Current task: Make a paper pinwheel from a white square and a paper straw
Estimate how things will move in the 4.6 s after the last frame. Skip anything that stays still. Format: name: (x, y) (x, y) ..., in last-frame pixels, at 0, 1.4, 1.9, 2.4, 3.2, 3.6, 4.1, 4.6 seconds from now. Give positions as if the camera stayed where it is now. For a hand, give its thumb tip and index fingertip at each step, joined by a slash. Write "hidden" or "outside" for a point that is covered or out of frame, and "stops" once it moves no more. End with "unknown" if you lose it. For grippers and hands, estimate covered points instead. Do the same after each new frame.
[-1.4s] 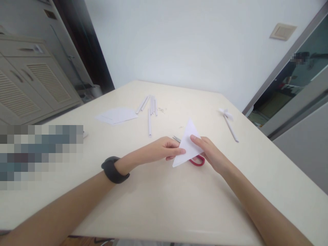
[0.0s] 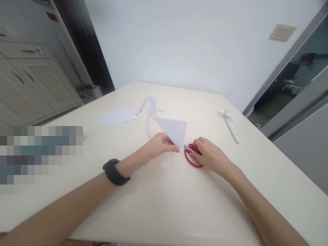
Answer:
folded white paper square: (174, 131) (153, 118) (152, 116) (152, 119) (153, 117) (152, 118) (153, 121) (155, 116)
left hand: (180, 149)/(182, 145) (174, 130)/(172, 136) (176, 131)/(172, 136) (176, 132)/(173, 139) (176, 132)/(172, 140) (176, 132)/(170, 142) (177, 135)/(171, 144) (176, 132)/(173, 139)
right hand: (193, 151)/(198, 152) (186, 153)/(176, 159) (180, 148)/(174, 157) (180, 149)/(177, 160) (179, 150)/(176, 162) (183, 147)/(178, 164) (181, 148)/(180, 164) (181, 146)/(181, 164)

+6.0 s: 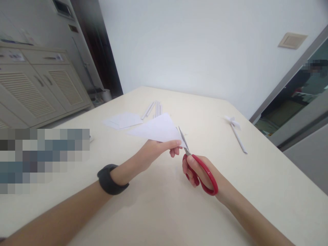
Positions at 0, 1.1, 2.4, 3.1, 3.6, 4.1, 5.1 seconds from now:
folded white paper square: (160, 128) (161, 130) (178, 156) (181, 156) (183, 148) (185, 140) (192, 141)
red-handled scissors: (193, 159) (192, 159) (205, 146) (208, 145) (210, 144) (215, 141) (218, 137)
left hand: (182, 140)/(177, 152) (183, 143)/(178, 156) (188, 179)/(183, 186) (188, 152)/(186, 151) (180, 138)/(180, 140) (176, 138)/(178, 139) (184, 155)/(184, 153)
right hand: (186, 156)/(186, 175) (186, 159)/(187, 177) (194, 157)/(197, 160) (195, 154)/(199, 156) (198, 149)/(201, 154) (203, 143)/(202, 149) (205, 143)/(207, 143)

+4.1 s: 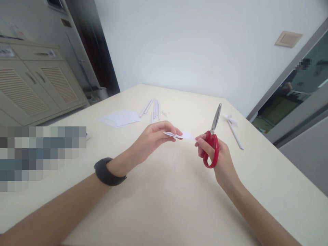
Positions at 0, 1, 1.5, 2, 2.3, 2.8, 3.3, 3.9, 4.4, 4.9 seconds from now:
folded white paper square: (183, 136) (190, 138) (191, 137) (191, 138) (190, 140) (173, 120) (155, 115) (160, 117) (161, 120) (162, 120)
red-handled scissors: (212, 137) (215, 133) (216, 132) (217, 131) (214, 132) (212, 136) (191, 152) (189, 156) stops
left hand: (174, 134)/(176, 135) (182, 151)/(182, 150) (180, 155)/(185, 152) (180, 159)/(186, 154) (181, 160)/(182, 160) (180, 142)/(181, 139) (178, 135)/(179, 132) (181, 138)/(183, 133) (181, 139)/(185, 135) (183, 140)/(188, 133)
right hand: (201, 138)/(199, 144) (202, 139)/(205, 139) (204, 138)/(205, 138) (204, 138)/(206, 138) (202, 139)/(205, 139) (211, 134)/(205, 148) (188, 150)/(187, 164) (182, 155)/(183, 169) (183, 155)/(183, 168) (183, 155)/(186, 168)

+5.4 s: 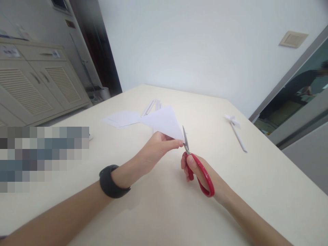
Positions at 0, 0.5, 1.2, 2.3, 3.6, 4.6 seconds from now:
folded white paper square: (165, 122) (164, 121) (166, 124) (167, 123) (177, 140) (184, 174)
red-handled scissors: (191, 159) (191, 159) (192, 159) (192, 159) (200, 149) (202, 144)
left hand: (186, 142)/(192, 133) (186, 142)/(190, 136) (187, 143)/(189, 140) (187, 143)/(190, 137) (187, 142)/(190, 140) (184, 182)/(188, 181)
right hand: (186, 156)/(188, 171) (185, 156)/(188, 172) (185, 156)/(189, 171) (184, 157)/(189, 174) (189, 158)/(193, 160) (194, 148)/(193, 155)

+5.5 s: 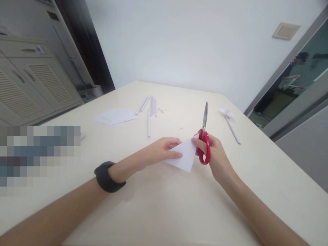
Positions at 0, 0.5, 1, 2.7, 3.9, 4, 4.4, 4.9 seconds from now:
folded white paper square: (184, 156) (184, 144) (185, 142) (175, 140) (173, 133) (172, 133) (171, 133) (183, 148)
left hand: (185, 154)/(188, 153) (185, 140)/(186, 130) (192, 156)/(190, 131) unknown
right hand: (194, 140)/(195, 144) (196, 137)/(194, 141) (197, 136)/(195, 144) (192, 142)/(195, 145) (208, 131)/(188, 142) (210, 129)/(189, 139) (206, 129)/(191, 133) (196, 133)/(193, 141)

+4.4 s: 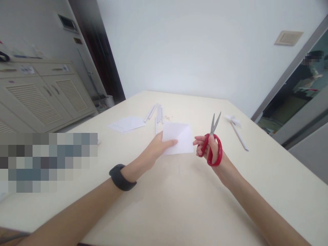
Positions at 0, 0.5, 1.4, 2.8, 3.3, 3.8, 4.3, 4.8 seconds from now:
folded white paper square: (178, 139) (189, 153) (189, 149) (181, 175) (177, 176) (176, 176) (175, 170) (175, 170)
red-handled scissors: (212, 139) (209, 140) (213, 138) (203, 146) (203, 147) (204, 145) stops
left hand: (179, 140)/(178, 133) (185, 152)/(190, 146) (185, 146)/(186, 139) (190, 157)/(187, 163) (189, 157)/(185, 164) (189, 158)/(186, 164) (188, 155)/(187, 161) (189, 155)/(187, 161)
right hand: (211, 135)/(197, 139) (201, 138)/(199, 147) (203, 146)/(205, 146) (193, 154)/(195, 153) (193, 153)/(196, 156) (194, 154)/(197, 153) (196, 151)/(197, 151) (196, 151)/(197, 152)

